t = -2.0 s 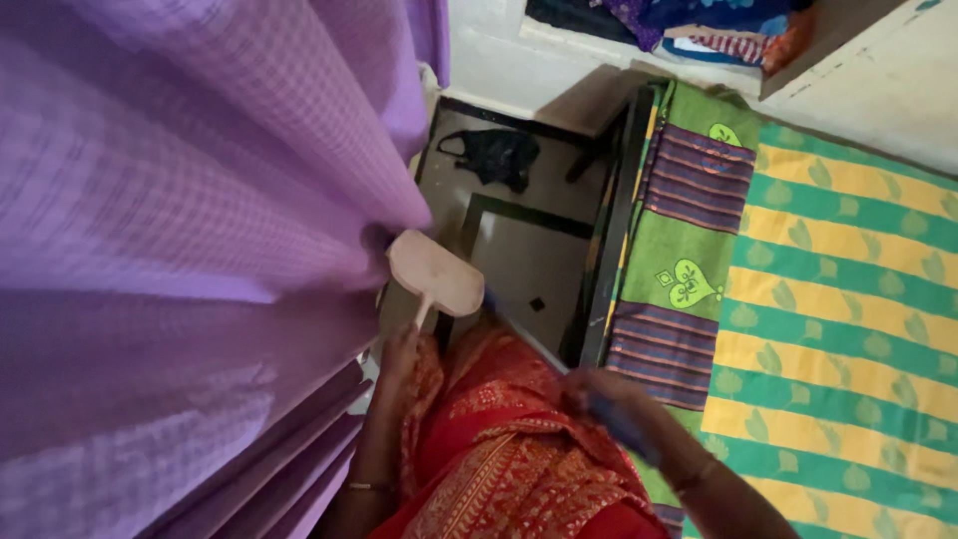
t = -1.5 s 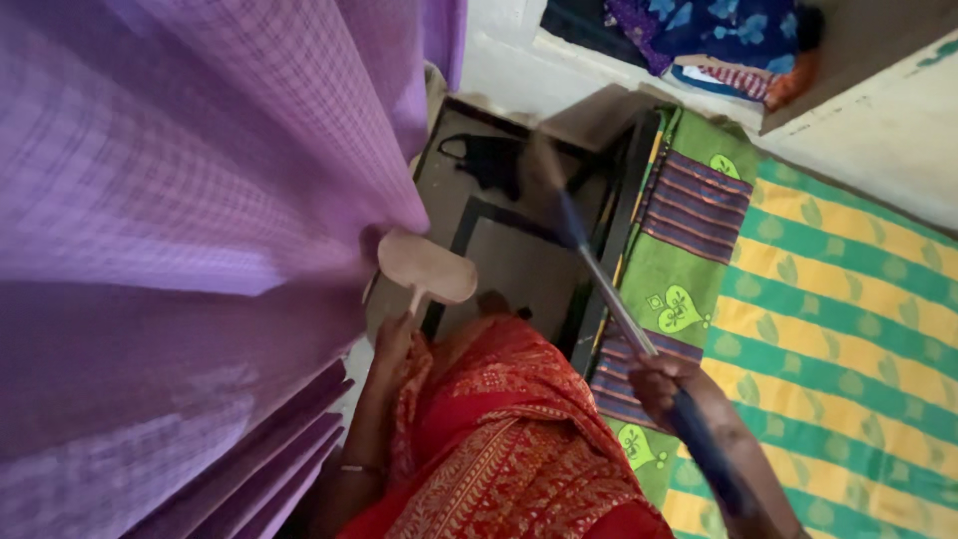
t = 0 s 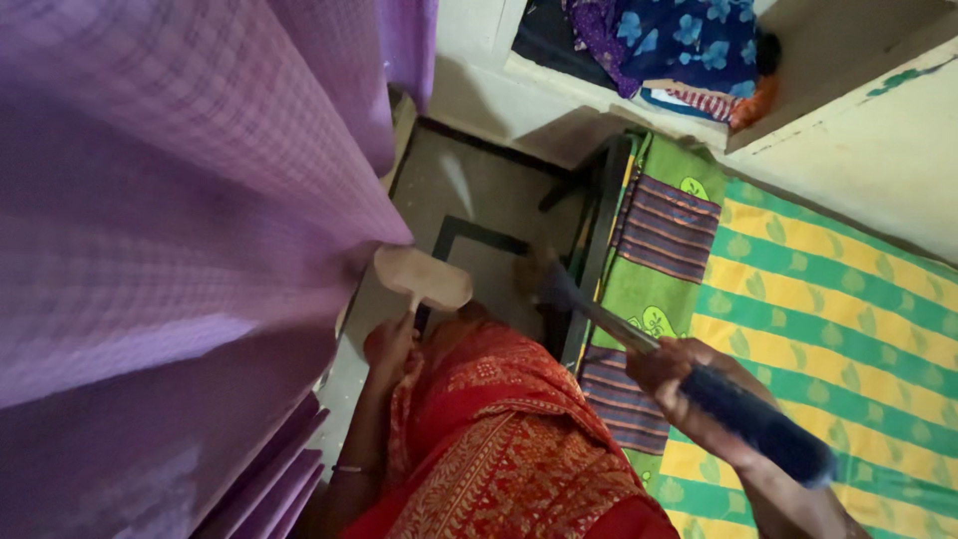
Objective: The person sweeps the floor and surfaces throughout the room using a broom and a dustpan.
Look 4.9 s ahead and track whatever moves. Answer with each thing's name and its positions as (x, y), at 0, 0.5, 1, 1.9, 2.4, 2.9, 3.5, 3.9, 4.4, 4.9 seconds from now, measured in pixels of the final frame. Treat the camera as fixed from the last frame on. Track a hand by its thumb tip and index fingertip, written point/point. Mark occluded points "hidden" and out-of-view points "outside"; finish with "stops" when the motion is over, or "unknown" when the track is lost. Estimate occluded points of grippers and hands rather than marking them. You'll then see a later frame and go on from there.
cream plastic dustpan: (422, 281) (415, 293) (409, 288) (417, 314) (396, 343) (388, 381) (402, 414) (410, 444) (388, 427) (413, 520)
broom with blue and steel handle: (596, 314) (581, 192) (613, 109) (555, 169) (555, 169) (533, 228) (469, 294) (468, 332) (517, 199) (399, 456)
left hand: (411, 313)/(411, 335) (401, 327)/(410, 350) (407, 330)/(414, 325) (437, 350)/(437, 356) (417, 387)/(429, 390) (408, 425)/(420, 425) (422, 448)/(438, 450) (435, 467)/(450, 463) (415, 455)/(429, 452) (444, 521)/(456, 506)
right hand: (672, 343)/(650, 348) (653, 196)/(613, 191) (623, 96)/(615, 105) (612, 199)/(616, 195) (605, 222)/(594, 224) (651, 202)/(644, 199) (567, 268)/(555, 272) (592, 259)/(562, 261) (560, 196)/(553, 202) (444, 395)/(444, 409)

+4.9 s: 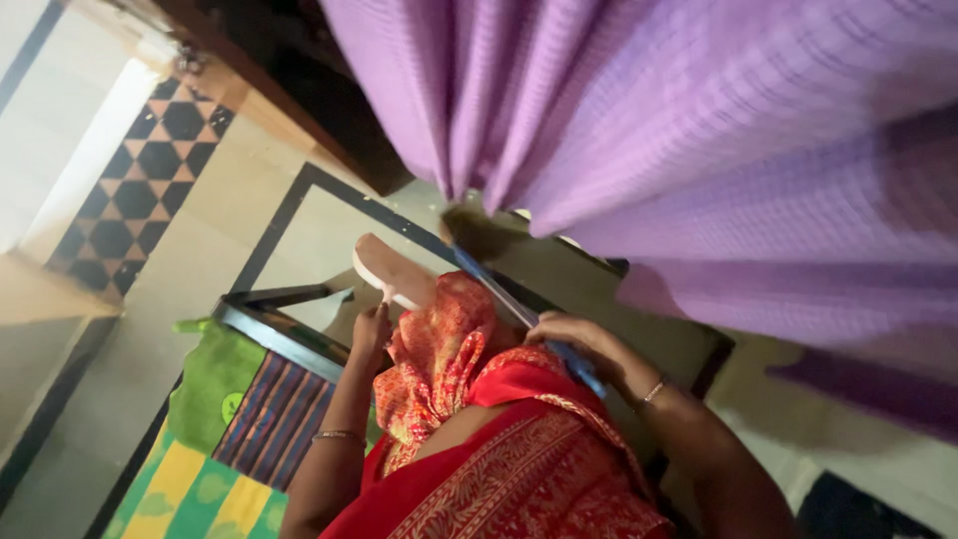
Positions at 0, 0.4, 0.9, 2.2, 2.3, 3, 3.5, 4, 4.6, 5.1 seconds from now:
cream plastic dustpan: (392, 275) (375, 271) (447, 340) outside outside outside outside (416, 465) (360, 335) (280, 237)
broom with blue and steel handle: (498, 292) (530, 265) (541, 277) (659, 378) (622, 336) (662, 429) (504, 300) (460, 303) (493, 271) (403, 248)
left hand: (384, 304)/(393, 317) (376, 306)/(385, 314) (505, 395)/(493, 387) outside outside outside outside (514, 466)/(507, 464) (438, 361)/(431, 362) (339, 290)/(333, 289)
right hand: (552, 349)/(534, 344) (606, 321)/(594, 314) (568, 279)/(570, 289) (673, 349)/(687, 351) (634, 303)/(636, 313) (688, 396)/(692, 398) (526, 277)/(534, 286) (479, 291)/(492, 292) (503, 244)/(510, 251) (471, 261)/(466, 259)

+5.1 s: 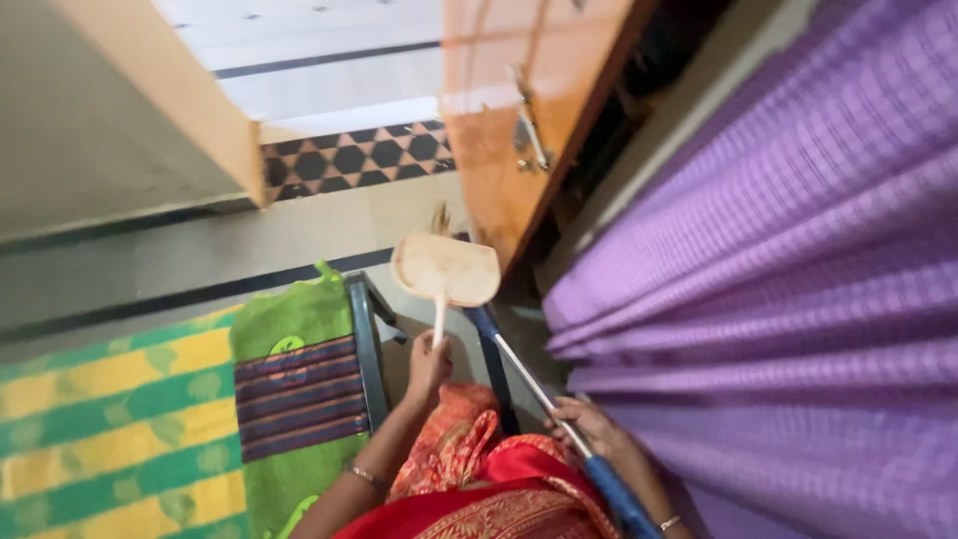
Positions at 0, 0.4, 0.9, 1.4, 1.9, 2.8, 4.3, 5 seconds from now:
cream plastic dustpan: (446, 275) (454, 286) (422, 308) (412, 300) (450, 309) (411, 311) (421, 333) (374, 320)
broom with blue and steel handle: (509, 355) (557, 495) outside (525, 446) outside (527, 442) (574, 507) (522, 473)
left hand: (445, 342)/(440, 337) (474, 342)/(469, 353) (460, 384)/(446, 374) (442, 399)/(430, 386) (463, 401)/(453, 392) (423, 400)/(416, 392) (417, 416)/(414, 411) (378, 395)/(377, 395)
right hand: (549, 411)/(543, 405) outside outside (535, 515)/(530, 509) outside (519, 466)/(510, 467) outside outside

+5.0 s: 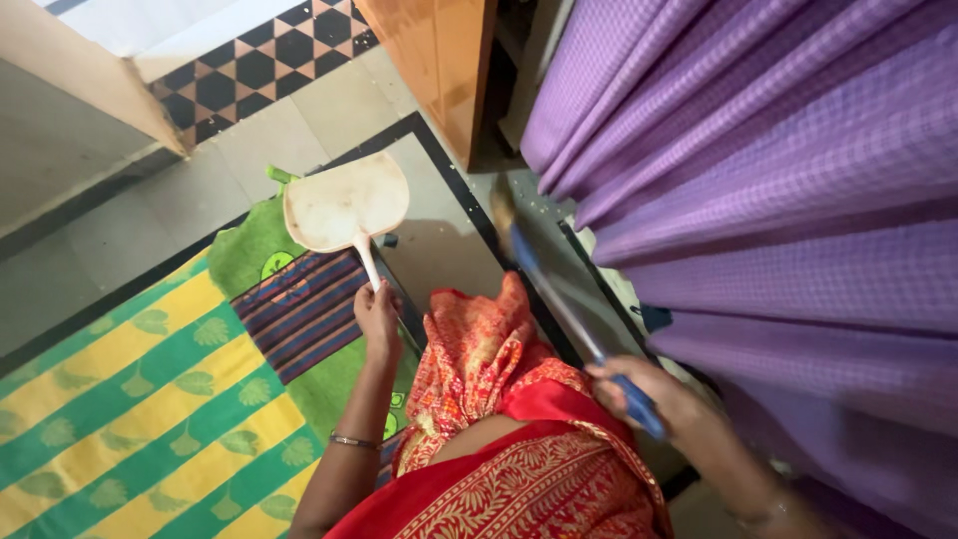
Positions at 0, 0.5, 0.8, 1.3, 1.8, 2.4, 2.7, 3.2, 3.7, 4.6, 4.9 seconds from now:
cream plastic dustpan: (349, 208) (332, 210) (310, 198) (313, 213) (309, 172) (373, 149) (396, 143) (403, 113) (403, 79) (315, 103) (290, 104)
broom with blue and steel handle: (551, 295) (477, 218) (522, 268) (487, 204) (503, 299) (508, 187) (556, 249) (582, 258) (557, 237) (561, 259) (542, 211)
orange wooden door: (437, 60) (437, 60) (437, 60) (437, 60) (437, 60) (437, 60) (437, 60) (437, 60) outside outside outside
left hand: (383, 281)/(383, 283) (371, 288)/(370, 288) (362, 278)/(362, 275) (374, 285)/(371, 284) (386, 243)/(379, 242) (422, 218)/(425, 220) (439, 185)/(443, 194) (477, 95)/(492, 112) (462, 31)/(479, 26) (394, 30)/(398, 36) (369, 55)/(371, 56)
right hand: (595, 371)/(610, 385) (550, 301)/(534, 303) (646, 341)/(629, 339) (542, 280)/(542, 259) (577, 310)/(578, 319) (564, 274)/(562, 273) (659, 309)/(638, 308) (605, 288)/(591, 287) (598, 276)/(578, 277) (580, 277)/(578, 285) (571, 235)/(565, 244)

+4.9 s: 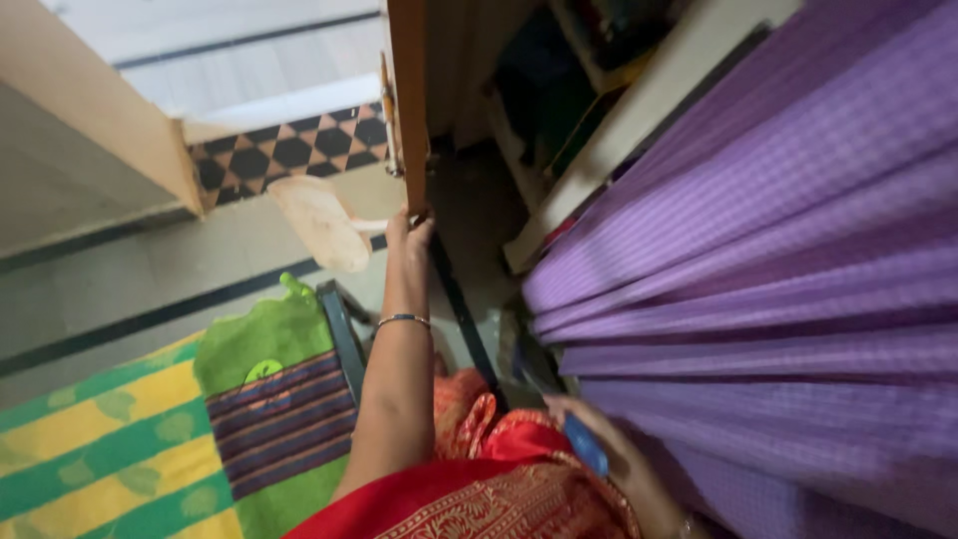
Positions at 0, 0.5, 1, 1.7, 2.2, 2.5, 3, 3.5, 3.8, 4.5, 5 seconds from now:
cream plastic dustpan: (323, 223) (295, 225) (269, 221) (257, 221) (265, 237) (266, 241) (261, 238) (261, 253) (267, 254) (264, 246) (258, 241)
broom with blue and steel handle: (536, 377) (488, 303) (461, 297) (455, 261) (471, 256) (474, 243) (482, 201) (485, 227) (501, 238) (511, 246) (497, 257)
orange wooden door: (407, 90) (339, 74) (275, 38) (232, 23) (236, 42) (228, 41) (215, 27) (204, 47) (206, 42) (221, 45) (224, 48)
left hand: (406, 196)/(408, 195) (374, 224)/(375, 221) (341, 228)/(343, 223) (323, 222)/(326, 219) (318, 231)/(323, 221) (315, 228)/(322, 219) (320, 229)/(316, 220) (320, 239)/(314, 231) (318, 235)/(323, 226) stops
right hand: (560, 410)/(553, 414) (501, 337)/(494, 339) (462, 321)/(477, 330) (452, 274)/(461, 282) (458, 269)/(472, 275) (461, 276)/(475, 286) (476, 193)/(482, 203) (477, 229)/(481, 240) (516, 306)/(519, 281) (517, 325)/(523, 294) (502, 313)/(509, 290)

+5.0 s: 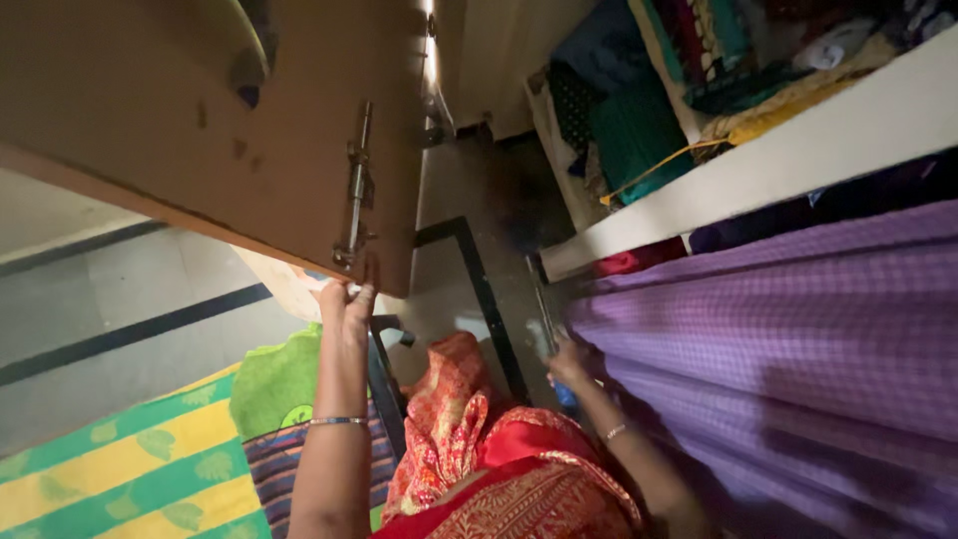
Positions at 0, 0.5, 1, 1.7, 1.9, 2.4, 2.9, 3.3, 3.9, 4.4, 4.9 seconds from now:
cream plastic dustpan: (287, 284) (279, 278) (291, 263) (379, 247) (414, 211) (327, 342) (261, 344) (249, 328) (226, 337) (217, 346) (173, 366)
broom with blue and steel handle: (539, 292) (526, 302) (545, 343) (530, 360) (544, 357) (571, 470) (467, 307) (461, 289) (516, 409) (435, 333) (448, 308)
orange wooden door: (247, 120) (251, 130) (291, 130) (482, 136) (525, 137) (561, 158) stops
left hand: (350, 269)/(350, 258) (348, 263)/(348, 254) (369, 269)/(370, 261) (464, 259)/(465, 256) (486, 283)/(476, 275) (429, 406)/(408, 403) (373, 416)/(362, 417) (355, 398)/(347, 402) (341, 403)/(334, 407) (330, 416)/(327, 422) (309, 419)/(307, 426)
right hand: (542, 356)/(549, 328) (539, 371)/(538, 340) (546, 406)/(550, 384) (566, 434)/(554, 424) (589, 443)/(569, 427) outside (500, 306)/(488, 321) (536, 374)/(520, 383) (600, 400)/(592, 419) (532, 392)/(530, 400) (515, 316)/(510, 330)

